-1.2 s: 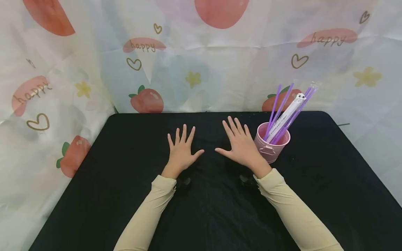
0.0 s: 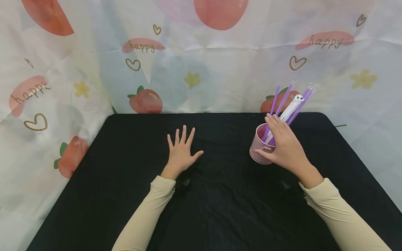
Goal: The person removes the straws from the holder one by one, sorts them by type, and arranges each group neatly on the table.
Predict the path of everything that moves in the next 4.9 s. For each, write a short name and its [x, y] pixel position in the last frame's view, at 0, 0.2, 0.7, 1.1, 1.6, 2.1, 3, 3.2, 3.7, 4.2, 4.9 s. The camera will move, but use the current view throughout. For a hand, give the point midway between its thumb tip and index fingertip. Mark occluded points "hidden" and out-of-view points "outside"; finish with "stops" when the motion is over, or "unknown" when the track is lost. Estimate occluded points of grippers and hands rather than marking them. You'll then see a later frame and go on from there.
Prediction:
right hand: [266, 134] [279, 132] [299, 124] [287, 129] [283, 135] [287, 138] [285, 141] stops

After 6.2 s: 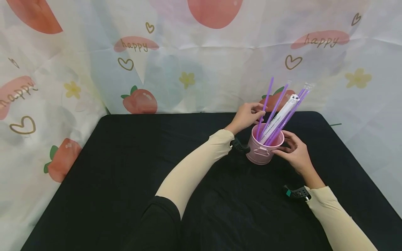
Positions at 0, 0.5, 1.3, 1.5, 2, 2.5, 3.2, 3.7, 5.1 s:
purple bendy straw: [264, 109] [259, 103] [241, 96] [233, 99] [215, 103] [195, 112] [178, 120] [176, 127] [181, 131]
left hand: [273, 111] [269, 100] [250, 88] [243, 91] [226, 98] [206, 109] [191, 121] [190, 126] [191, 132]

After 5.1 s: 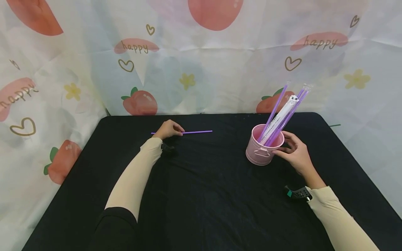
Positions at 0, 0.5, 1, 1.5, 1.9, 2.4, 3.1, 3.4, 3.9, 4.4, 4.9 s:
left hand: [191, 133] [187, 132] [189, 131] [191, 124] [201, 119] [224, 118] [260, 120] [272, 122] [279, 125] [282, 125] [286, 130]

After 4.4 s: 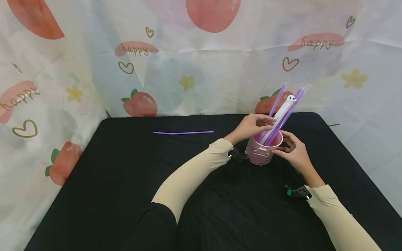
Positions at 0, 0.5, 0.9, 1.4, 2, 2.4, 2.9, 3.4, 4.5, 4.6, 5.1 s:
purple straw in clear wrapper: [283, 118] [283, 118] [289, 120] [295, 130] [291, 124] [280, 114] [272, 106] [263, 96] [222, 101] [219, 103] [204, 110]
left hand: [280, 125] [284, 129] [285, 131] [289, 139] [290, 135] [284, 124] [278, 115] [270, 101] [230, 102] [227, 104] [211, 112]

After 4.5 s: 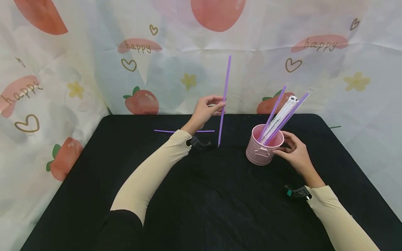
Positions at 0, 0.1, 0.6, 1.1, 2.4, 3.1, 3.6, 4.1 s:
purple straw in clear wrapper: [224, 100] [221, 103] [207, 109] [193, 115] [183, 126] [183, 134] [182, 136] [182, 137]
left hand: [233, 102] [229, 104] [214, 111] [199, 118] [188, 129] [188, 134] [187, 136] [186, 137]

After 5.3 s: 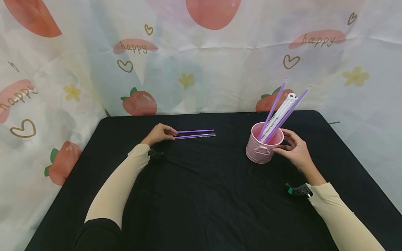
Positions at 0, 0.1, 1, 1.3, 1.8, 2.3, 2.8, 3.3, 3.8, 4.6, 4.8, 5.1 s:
left hand: [184, 136] [184, 135] [192, 118] [202, 115] [224, 111] [247, 111] [261, 113] [272, 116] [277, 115] stops

